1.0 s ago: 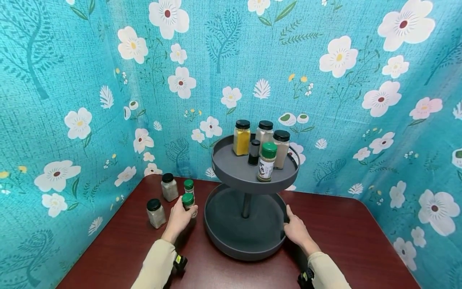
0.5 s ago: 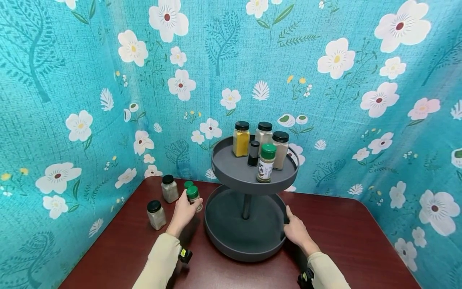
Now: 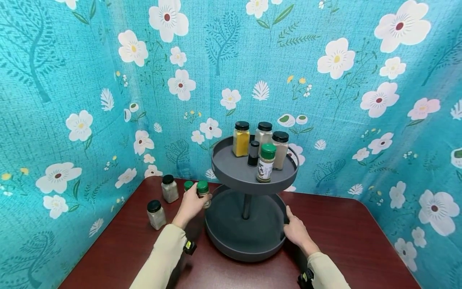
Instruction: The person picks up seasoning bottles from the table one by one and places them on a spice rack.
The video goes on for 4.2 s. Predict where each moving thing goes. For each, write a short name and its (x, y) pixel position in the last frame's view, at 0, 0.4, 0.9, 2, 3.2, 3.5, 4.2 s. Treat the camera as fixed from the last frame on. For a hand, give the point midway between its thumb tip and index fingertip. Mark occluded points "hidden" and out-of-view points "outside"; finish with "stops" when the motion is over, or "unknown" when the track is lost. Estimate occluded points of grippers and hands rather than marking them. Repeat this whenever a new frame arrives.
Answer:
small green-capped spice bottle: (204, 193) (213, 190) (222, 192) (229, 195) stops
left hand: (212, 192) (221, 189) (230, 187) (236, 189) stops

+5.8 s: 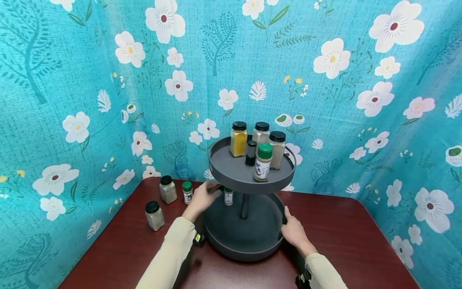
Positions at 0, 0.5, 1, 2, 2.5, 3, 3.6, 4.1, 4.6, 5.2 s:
left hand: (222, 188) (208, 198) (198, 207) (174, 224) (159, 226) (151, 213) (156, 209) (159, 210) (161, 212) (164, 213)

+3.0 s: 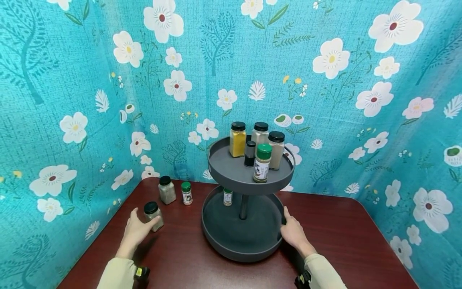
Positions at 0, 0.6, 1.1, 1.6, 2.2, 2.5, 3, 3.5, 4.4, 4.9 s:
square black-lidded spice jar: (153, 216) (154, 216) (154, 216) (154, 215) (156, 216) (158, 216) (167, 209) (179, 204) (198, 197) (208, 196)
left hand: (150, 214) (155, 210) (157, 210) (159, 213) (162, 213) (165, 212) (174, 205) (187, 199) (207, 194) (217, 194)

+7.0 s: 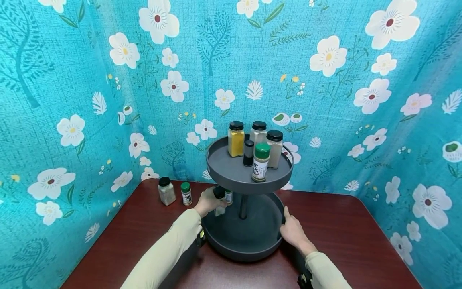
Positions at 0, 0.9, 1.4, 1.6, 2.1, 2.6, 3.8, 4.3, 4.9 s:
left hand: (229, 200) (229, 201) (228, 199) (228, 198) (223, 192) (209, 191) (194, 202) (190, 201) (189, 198)
right hand: (289, 216) (290, 216) (290, 216) (290, 216) (290, 217) (290, 218) (289, 222) (288, 225) (288, 226)

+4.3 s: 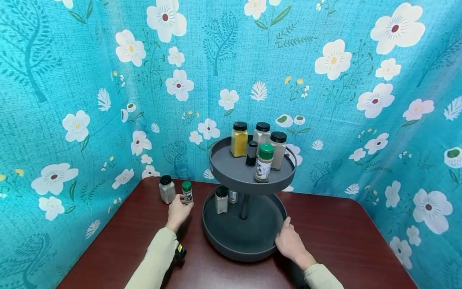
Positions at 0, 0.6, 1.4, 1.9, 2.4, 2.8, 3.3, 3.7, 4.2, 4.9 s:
left hand: (192, 200) (190, 197) (190, 193) (190, 192) (190, 191) (189, 189) (190, 190) (190, 191) stops
right hand: (289, 226) (289, 227) (290, 219) (290, 213) (289, 212) (289, 212) (289, 214) (289, 215) stops

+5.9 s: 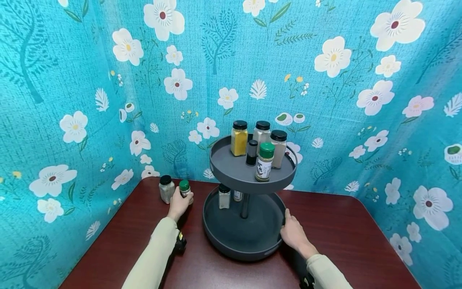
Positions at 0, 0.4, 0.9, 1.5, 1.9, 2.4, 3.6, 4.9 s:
small green-capped spice bottle: (186, 190) (186, 190) (190, 190) (196, 190) (200, 192) (206, 194) (215, 202) (220, 209)
left hand: (193, 190) (194, 191) (198, 190) (203, 188) (207, 189) (214, 193) (223, 200) (227, 209)

